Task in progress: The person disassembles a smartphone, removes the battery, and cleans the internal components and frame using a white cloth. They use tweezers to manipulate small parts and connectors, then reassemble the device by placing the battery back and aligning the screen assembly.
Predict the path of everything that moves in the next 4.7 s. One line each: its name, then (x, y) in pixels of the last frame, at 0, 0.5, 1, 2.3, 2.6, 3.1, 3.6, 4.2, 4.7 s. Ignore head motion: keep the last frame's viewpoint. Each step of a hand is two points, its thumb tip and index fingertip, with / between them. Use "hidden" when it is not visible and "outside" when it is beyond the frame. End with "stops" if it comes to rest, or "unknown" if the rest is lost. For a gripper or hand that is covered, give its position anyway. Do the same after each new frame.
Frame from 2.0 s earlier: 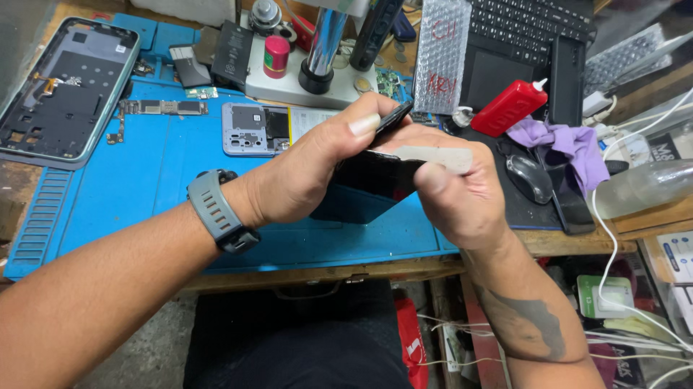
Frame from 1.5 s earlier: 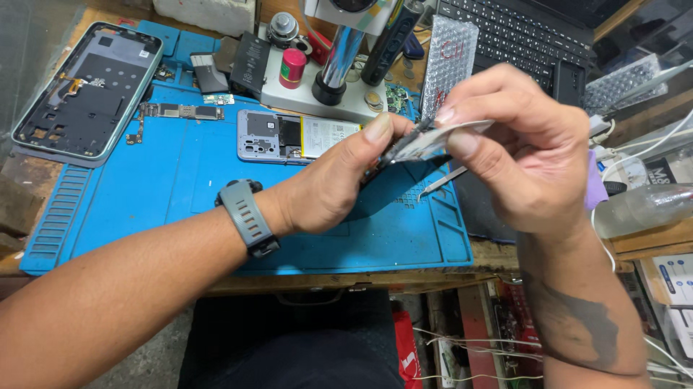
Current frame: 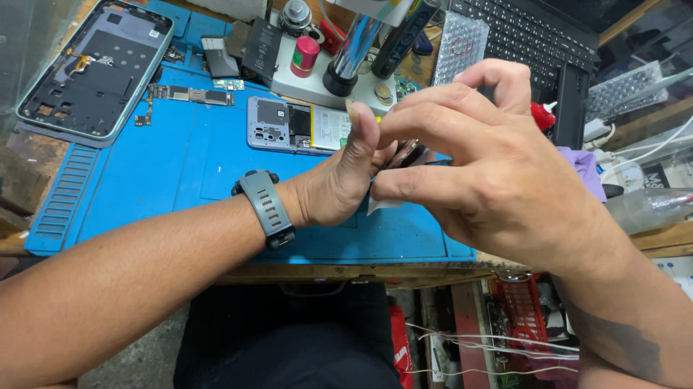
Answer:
black and silver phone frame: (403, 155) (379, 171) (433, 124) (431, 165) (428, 160) (396, 129) (410, 130) (390, 121) (395, 123)
phone display panel: hidden hidden hidden (463, 176) (461, 173) (431, 130) (444, 139) (481, 137) (509, 126)
white printed prying card: (383, 202) (376, 188) hidden (383, 227) (403, 236) (478, 181) hidden hidden hidden
left hand: (359, 116)/(446, 132) (335, 97)/(440, 128) (418, 133)/(449, 133) (435, 221)/(449, 167) (437, 218)/(450, 159) (439, 153)/(422, 98) (451, 167)/(436, 101) (430, 131)/(413, 86) (430, 140)/(420, 80)
right hand: (408, 194)/(382, 191) (387, 196)/(365, 199) (400, 194)/(388, 185) (395, 230)/(384, 249) (404, 247)/(391, 265) (484, 174)/(495, 149) (411, 218)/(428, 146) (492, 184)/(455, 127) (549, 150)/(498, 143)

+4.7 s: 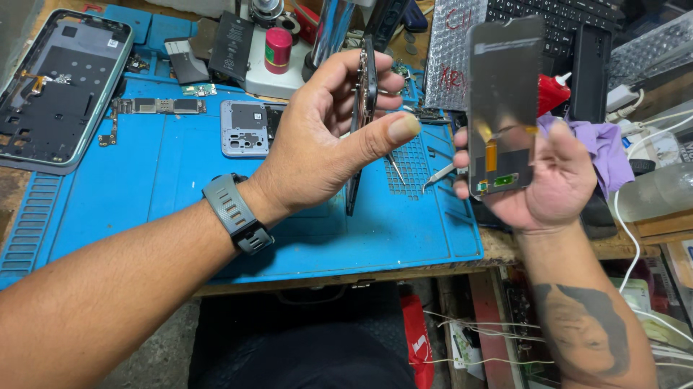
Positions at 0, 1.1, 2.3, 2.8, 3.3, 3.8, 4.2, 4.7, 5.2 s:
black and silver phone frame: (363, 117) (406, 161) (361, 140) (353, 142) (351, 144) (361, 153) (366, 161) (368, 169) (358, 157)
left hand: (402, 135)/(391, 63) (417, 216)/(426, 128) (319, 50)/(404, 101) (322, 54)/(394, 111) (330, 56)/(394, 111) (334, 57)/(412, 117) (344, 63)/(420, 130) (351, 77)/(418, 139) (349, 72)/(402, 132)
right hand: (552, 131)/(493, 126) outside (465, 55)/(474, 31) (378, 60)/(381, 41) (382, 67)/(384, 49) (527, 177)/(533, 171) (520, 318)/(522, 307) (452, 135)/(461, 111) (396, 96)/(413, 93)

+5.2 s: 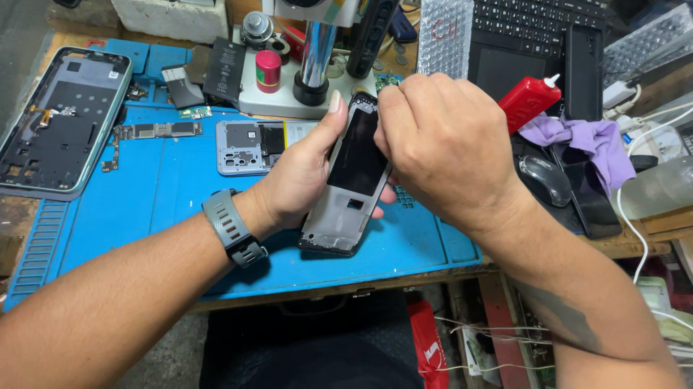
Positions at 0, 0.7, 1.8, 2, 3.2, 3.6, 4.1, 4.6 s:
black and silver phone frame: (351, 176) (376, 163) (312, 232) (327, 236) (355, 236) stops
metal scraper knife: (424, 131) (424, 131) (399, 139) (399, 139) hidden (361, 237) (350, 240) (350, 243)
left hand: (337, 97)/(393, 149) (370, 129)/(393, 98) (261, 283)/(261, 157) (278, 287)/(271, 162) (299, 289)/(268, 163) (299, 286)/(266, 164) (298, 281)/(269, 165) (301, 285)/(260, 165)
right hand: (382, 118)/(397, 115) (578, 315)/(584, 306) (405, 142)/(409, 133) (403, 145)/(405, 134) (407, 262)/(381, 243) (327, 248)/(325, 238) (309, 252)/(314, 240) (312, 254)/(318, 244)

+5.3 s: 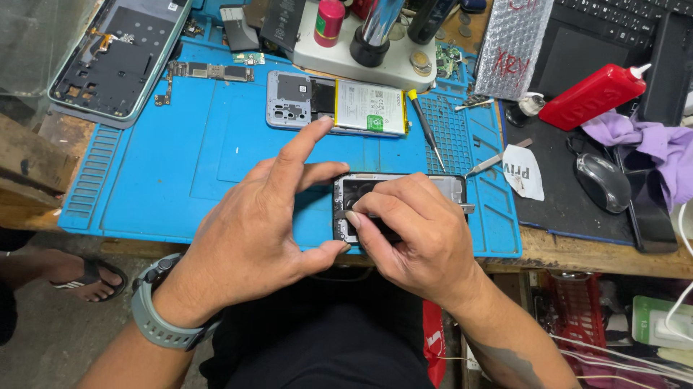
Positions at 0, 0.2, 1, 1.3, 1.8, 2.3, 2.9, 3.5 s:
right hand: (353, 217)/(363, 207) (352, 217)/(361, 208) (352, 219)/(359, 209) (351, 220)/(358, 210) (350, 224)/(354, 210) (349, 230)/(349, 212) (346, 236)/(346, 219) (344, 235)/(346, 218)

